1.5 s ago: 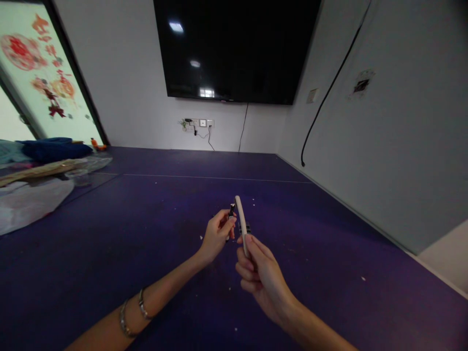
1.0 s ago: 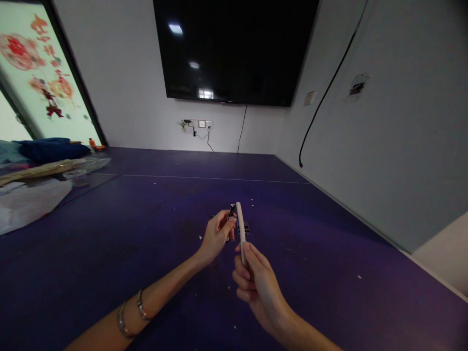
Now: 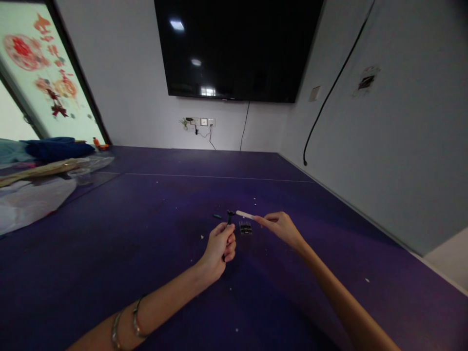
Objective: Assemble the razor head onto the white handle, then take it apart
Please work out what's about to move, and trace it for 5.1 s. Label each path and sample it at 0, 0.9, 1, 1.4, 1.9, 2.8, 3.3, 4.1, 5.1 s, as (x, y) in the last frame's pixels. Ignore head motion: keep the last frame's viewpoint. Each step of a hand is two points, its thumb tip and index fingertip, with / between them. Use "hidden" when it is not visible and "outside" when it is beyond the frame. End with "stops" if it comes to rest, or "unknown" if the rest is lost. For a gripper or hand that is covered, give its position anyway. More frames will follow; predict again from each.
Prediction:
black and silver razor handle: (227, 231) (229, 232) (230, 234) (233, 237) (233, 236) (217, 209) (215, 207) (223, 209) (225, 216)
white toothbrush: (254, 218) (259, 216) (254, 216) (256, 218) (252, 221) (265, 221) (237, 251) stops
black razor head: hidden hidden hidden hidden hidden hidden hidden (244, 226) (245, 216)
left hand: (238, 225)/(230, 232) (239, 226)/(231, 234) (239, 227)/(231, 234) (243, 231)/(234, 238) (242, 229)/(235, 236) (227, 204)/(223, 209) (226, 202)/(222, 206) (230, 209)/(228, 212) (232, 216)/(230, 218)
right hand: (255, 218)/(261, 230) (257, 217)/(263, 228) (256, 217)/(261, 228) (255, 218)/(259, 228) (254, 218)/(258, 230) (259, 212)/(258, 223) (237, 240)/(242, 242) (251, 226)/(246, 224) (249, 217)/(245, 218)

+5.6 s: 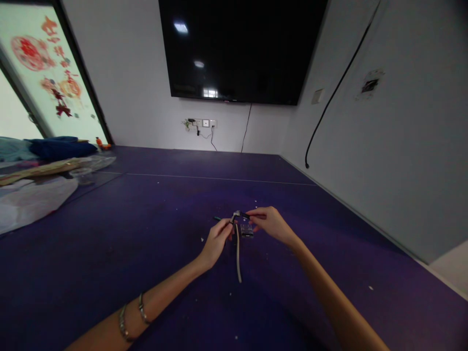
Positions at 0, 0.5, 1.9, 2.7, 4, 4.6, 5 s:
black and silver razor handle: (230, 224) (236, 228) (237, 233) (226, 221) (229, 244) stops
black razor head: (244, 214) (241, 215) (241, 217) (222, 203) (228, 226) (228, 226) hidden
razor head with teal strip: (218, 218) (218, 218) (218, 218) (218, 218) (218, 218) (219, 216) (238, 227)
left hand: (234, 224)/(238, 224) (242, 233)/(240, 230) (245, 235)/(245, 230) (233, 218)/(227, 221) (212, 218)/(215, 216) (217, 216)/(218, 217) (238, 230)/(239, 230)
right hand: (251, 219)/(244, 216) (247, 217)/(240, 215) (250, 218)/(240, 217) (225, 234)/(229, 242) (248, 235)/(251, 246) (259, 234)/(259, 241) (254, 233)/(244, 222)

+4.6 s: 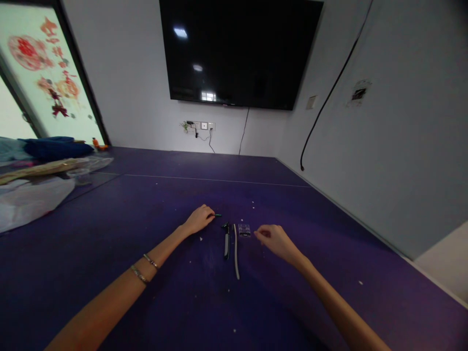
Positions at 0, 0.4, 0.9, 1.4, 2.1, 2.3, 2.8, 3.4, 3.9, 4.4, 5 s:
black and silver razor handle: (227, 243) (227, 243) (227, 243) (227, 243) (227, 243) (227, 243) (227, 243) (227, 243) (227, 240) (228, 233) (265, 233)
black razor head: (226, 226) hidden hidden hidden hidden hidden hidden hidden (226, 225) (228, 220) (263, 214)
razor head with teal strip: (217, 215) (236, 225) (240, 231) hidden hidden hidden hidden hidden hidden hidden hidden
left hand: (215, 217)/(217, 218) (236, 229)/(237, 230) (240, 230)/(238, 239) (232, 221)/(235, 227) (226, 224)/(229, 231) (226, 224)/(228, 232) (226, 226)/(228, 233) (229, 229)/(231, 236) (231, 246)/(221, 249) (231, 241)/(225, 243) (245, 247)/(238, 250)
right hand: (256, 233)/(256, 240) (251, 231)/(242, 221) (249, 232)/(244, 231) (251, 228)/(249, 228) (251, 230)/(248, 229) (251, 230)/(247, 230) (252, 228)/(246, 229) (249, 228)/(244, 228) (254, 227)/(249, 228) (247, 230)/(245, 225) (264, 227)/(261, 225)

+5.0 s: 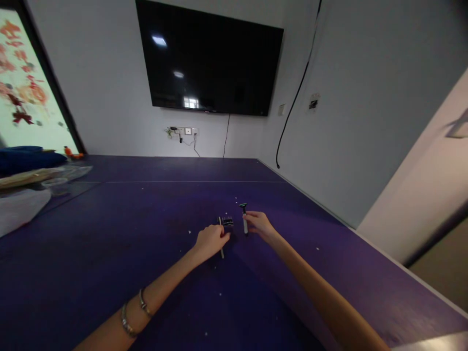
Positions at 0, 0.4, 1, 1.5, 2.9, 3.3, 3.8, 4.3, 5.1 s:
black and silver razor handle: (245, 220) (281, 220) stops
white toothbrush: (222, 239) (222, 237) (222, 237) (240, 230) (289, 226) (288, 223) (284, 213) stops
clear razor cartridge case: (228, 223) (228, 223) (228, 223) (228, 223) (228, 220) (242, 224) (255, 225) (300, 224) (297, 224)
black razor head: (243, 205) (273, 213) stops
left hand: (229, 233)/(223, 238) (224, 236)/(216, 241) (222, 236)/(219, 241) (239, 233)/(235, 235) (225, 225)/(226, 215) (238, 231)/(239, 216) (246, 235)/(245, 216) (210, 219)/(209, 213) (204, 218)/(205, 214)
right hand: (244, 216)/(242, 215) (281, 220)/(278, 219) (279, 221)/(277, 220) (240, 223)/(240, 220) (287, 221)/(287, 225) (262, 229)/(257, 213) (259, 235)/(255, 221) (305, 231)/(298, 220) (301, 230)/(293, 219)

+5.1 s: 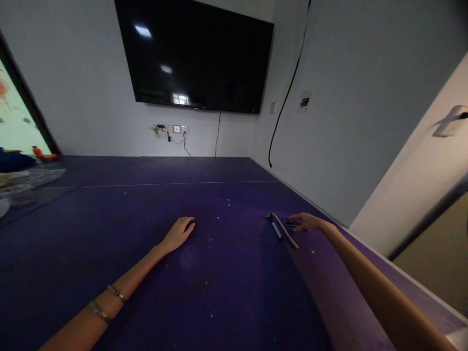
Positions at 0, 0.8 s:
left hand: (194, 224)/(195, 220) (187, 224)/(186, 218)
right hand: (295, 231)/(287, 219) (248, 219)/(246, 213)

